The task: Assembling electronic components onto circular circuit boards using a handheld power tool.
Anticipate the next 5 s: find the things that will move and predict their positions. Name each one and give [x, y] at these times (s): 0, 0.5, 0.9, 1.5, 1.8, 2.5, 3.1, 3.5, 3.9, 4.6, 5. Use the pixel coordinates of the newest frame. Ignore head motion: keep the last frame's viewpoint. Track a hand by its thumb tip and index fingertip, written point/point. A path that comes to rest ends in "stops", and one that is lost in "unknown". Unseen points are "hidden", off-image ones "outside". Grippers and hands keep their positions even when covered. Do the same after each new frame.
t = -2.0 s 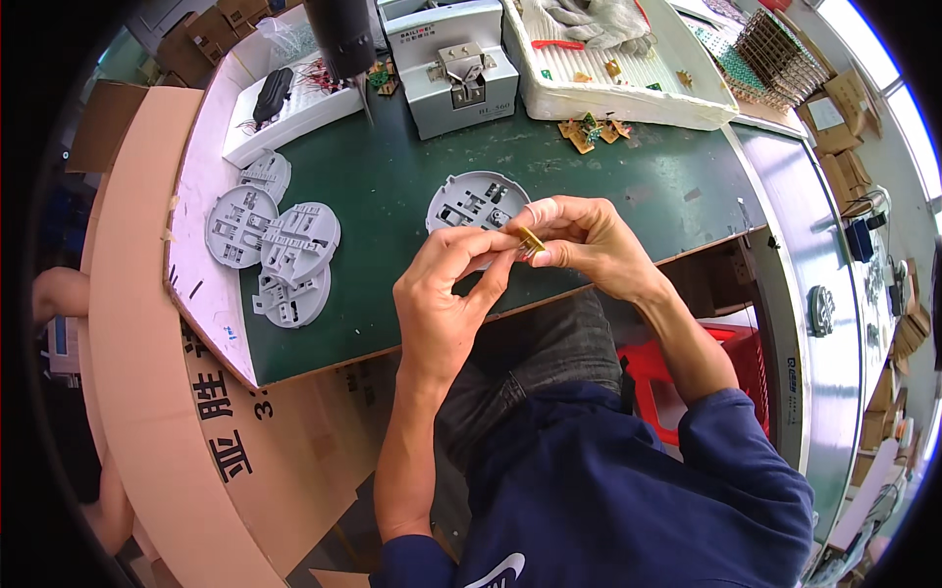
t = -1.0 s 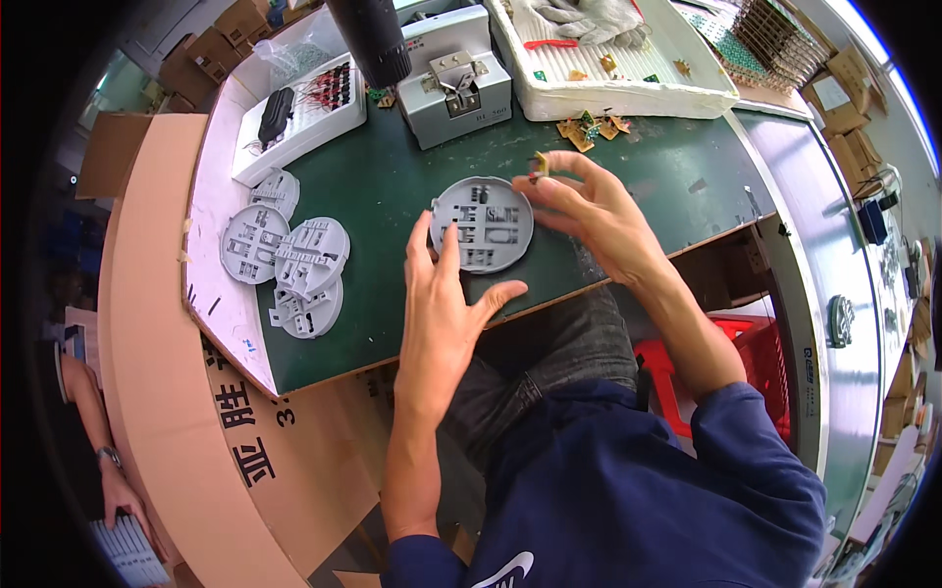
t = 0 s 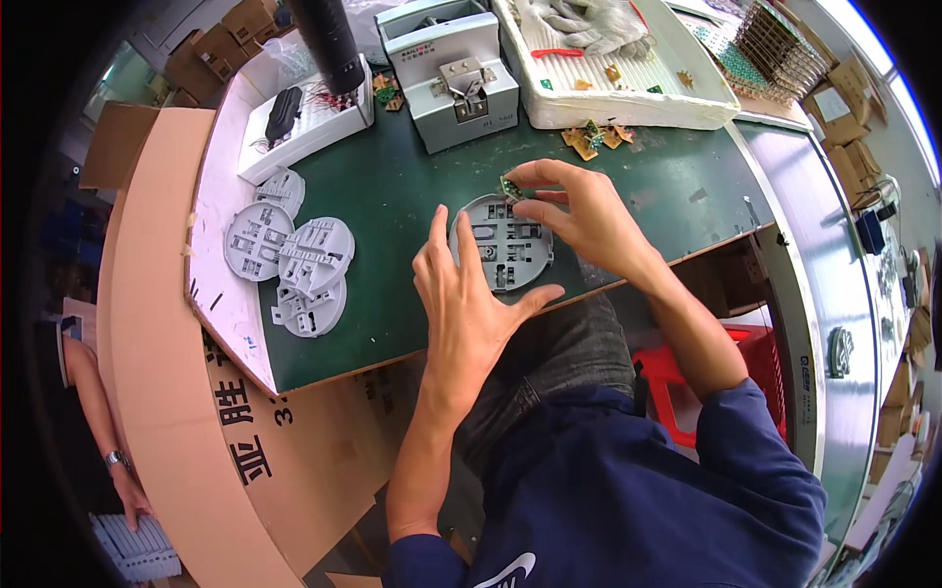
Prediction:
black electric screwdriver: [327, 41] [327, 41] [327, 41] [414, 50] [474, 19] [508, 84] [494, 95] [470, 101] [457, 86] outside outside
round gray plastic housing: [502, 243] [502, 242] [496, 242] [502, 240] [496, 240] [496, 232] [493, 234] [490, 236] [487, 238] [454, 260] [727, 150]
round gray plastic housing: [316, 254] [316, 254] [316, 254] [316, 254] [316, 254] [316, 254] [316, 254] [316, 254] [316, 254] [322, 251] [432, 233]
small green and tan circuit board: [511, 190] [495, 210] [496, 209] [496, 208] [496, 208] [496, 208] [496, 206] [496, 206] [496, 205] hidden hidden
left hand: [550, 287]/[462, 209] [541, 276]/[478, 207] [540, 273]/[479, 213] stops
right hand: [520, 209]/[514, 182] [513, 215]/[498, 184] [524, 221]/[508, 202] outside outside [436, 52]/[434, 28] [427, 70]/[426, 54] [409, 98]/[431, 103] [396, 86]/[418, 84] [494, 287]/[474, 215] [752, 159]/[749, 147]

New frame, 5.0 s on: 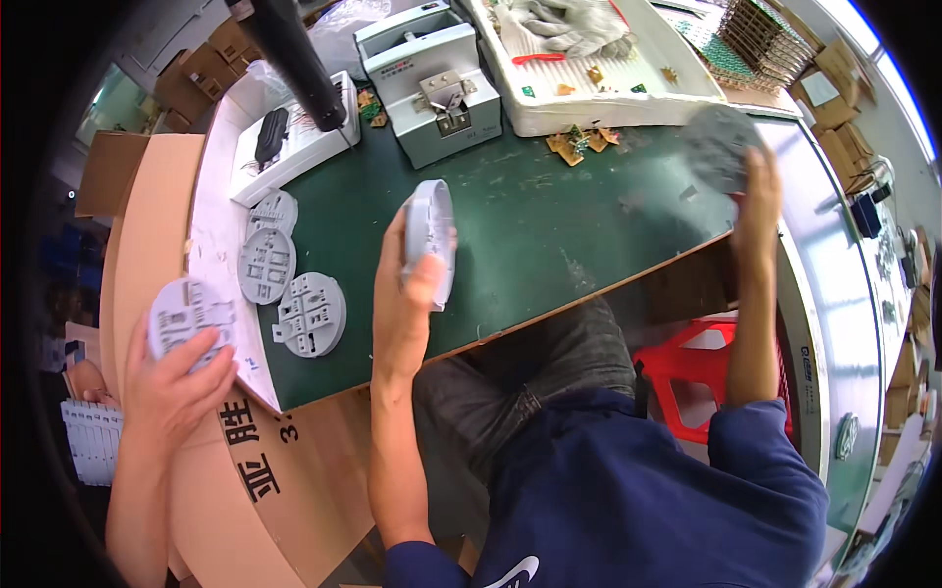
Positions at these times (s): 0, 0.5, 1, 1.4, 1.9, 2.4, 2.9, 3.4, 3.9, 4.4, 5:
round gray plastic housing: [723, 148] [819, 245] [836, 271] stops
round gray plastic housing: [430, 244] [488, 228] [461, 237] stops
small green and tan circuit board: hidden hidden [586, 146] [613, 152] [582, 212] [535, 229] [512, 242] [516, 261] [534, 250] [546, 236] [533, 239]
left hand: [428, 249]/[424, 208] [444, 235]/[436, 197] [491, 286]/[474, 253] [516, 251]/[497, 216] [567, 232]/[568, 209] [515, 232]/[531, 229] [499, 230]/[503, 239] [504, 270]/[503, 259] [511, 265]/[510, 246] [515, 262]/[506, 246] [519, 264]/[503, 258]
right hand: [749, 156]/[746, 143] [825, 219]/[835, 204] [591, 160]/[579, 139] [608, 164]/[611, 144] [582, 222]/[581, 193] [534, 239]/[529, 198] [528, 264]/[516, 223] [538, 271]/[508, 237] [538, 263]/[519, 231] [542, 262]/[521, 222] [530, 262]/[515, 224]

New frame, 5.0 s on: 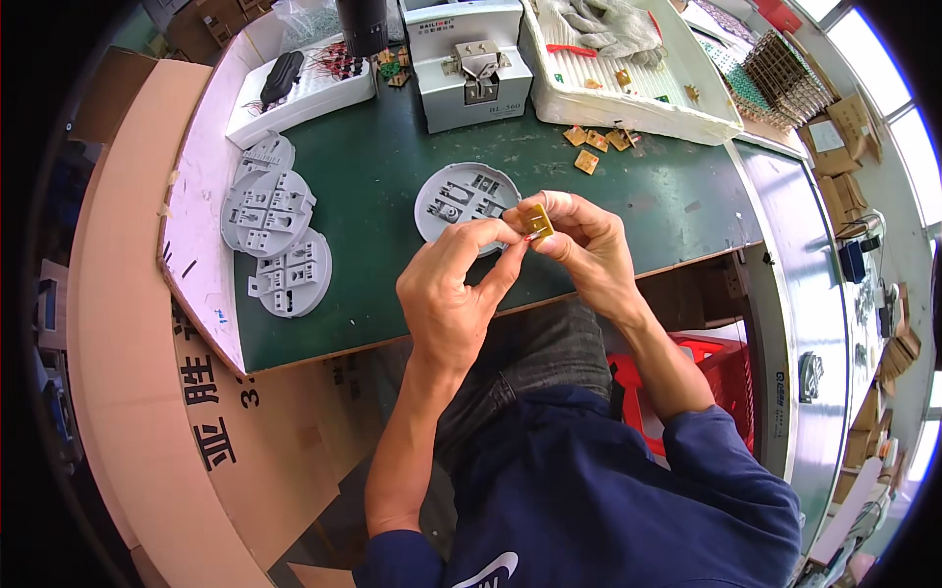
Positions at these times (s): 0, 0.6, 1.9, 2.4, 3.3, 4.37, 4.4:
black electric screwdriver: [362, 25] [362, 25] [362, 25] [407, 1] [514, 44] [482, 67] [481, 66]
small green and tan circuit board: [539, 222] [502, 155] [478, 175] stops
left hand: [521, 245]/[506, 236] [502, 263]/[441, 171] [521, 233]/[456, 178] [520, 236]/[458, 181] stops
right hand: [533, 245]/[520, 205] [516, 173]/[511, 145] [483, 131]/[481, 93] outside outside [421, 52]/[442, 60] [418, 50]/[440, 58]

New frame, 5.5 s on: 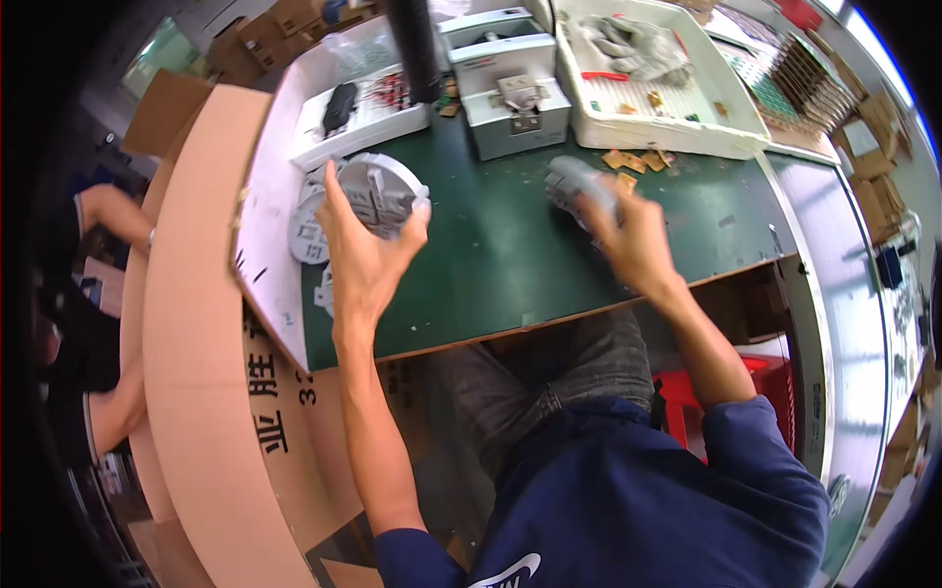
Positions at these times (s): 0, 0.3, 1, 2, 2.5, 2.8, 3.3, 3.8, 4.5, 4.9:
round gray plastic housing: [584, 193] [807, 214] [824, 319] stops
round gray plastic housing: [378, 197] [511, 209] [510, 242] [525, 243] stops
small green and tan circuit board: hidden hidden hidden [567, 228] [563, 230] [548, 249] [551, 236] [548, 255] [574, 240] [591, 229]
left hand: [422, 211]/[334, 167] [533, 249]/[465, 168] [539, 279]/[473, 200] [549, 231]/[566, 223] [555, 236]/[548, 220] [539, 240]/[529, 212] [541, 243]/[525, 213] [532, 248]/[524, 215] [553, 249]/[554, 234] [559, 247]/[562, 226]
right hand: [586, 202]/[585, 177] [825, 214]/[816, 205] [613, 191]/[641, 179] [581, 242]/[577, 204] [567, 257]/[562, 211] [559, 276]/[546, 220] [560, 260]/[549, 213] [579, 262]/[548, 229] [575, 253]/[565, 223] [587, 247]/[569, 217]

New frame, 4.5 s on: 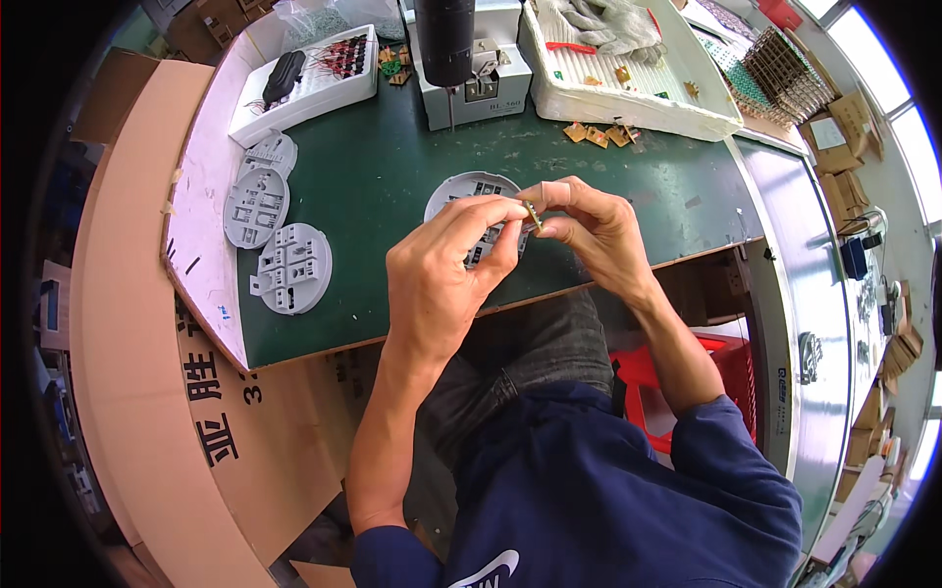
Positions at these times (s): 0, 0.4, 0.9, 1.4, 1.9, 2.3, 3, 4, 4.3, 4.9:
black electric screwdriver: [445, 41] [445, 41] [445, 41] [445, 41] [445, 41] [445, 41] [445, 41] [445, 41] [357, 13] [515, 18]
small green and tan circuit board: [533, 216] [552, 204] [545, 206] [536, 182] [482, 181] [486, 183] [486, 187] stops
left hand: [509, 225]/[511, 209] [516, 224]/[520, 200] [521, 221]/[518, 208] [512, 236]/[492, 187] [521, 251]/[463, 177] [528, 249]/[470, 188] [526, 246]/[469, 189] [525, 247]/[461, 191] [522, 251]/[463, 192] [523, 255]/[471, 195]
right hand: [533, 230]/[522, 197] [547, 224]/[527, 191] [543, 224]/[521, 193] [537, 206]/[524, 177] [498, 194]/[501, 168] [496, 190]/[497, 164] [524, 197]/[506, 188] [517, 165]/[498, 139] outside outside

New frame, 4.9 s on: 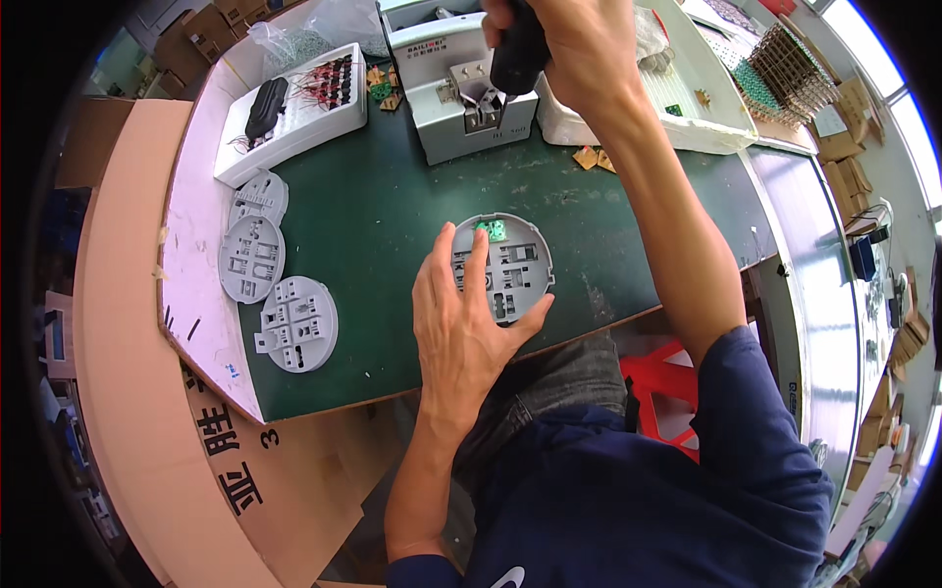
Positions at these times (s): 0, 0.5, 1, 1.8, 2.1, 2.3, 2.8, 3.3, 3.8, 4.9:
black electric screwdriver: [523, 44] [481, 35] [546, 95] [494, 112] [485, 111] [483, 112] [332, 12] stops
round gray plastic housing: [499, 268] [500, 268] [499, 268] [499, 268] [497, 270] [496, 271] [499, 283] [716, 227] [814, 294] [828, 333]
round gray plastic housing: hidden hidden hidden hidden hidden hidden hidden [259, 290] [268, 259] [468, 273]
right hand: outside outside [460, 56]/[466, 5] [411, 122]/[444, 119] [403, 130]/[433, 106] [401, 107]/[432, 97] [483, 152]/[474, 96] [737, 229]/[708, 178] [804, 259]/[814, 241] [638, 181]/[641, 170]

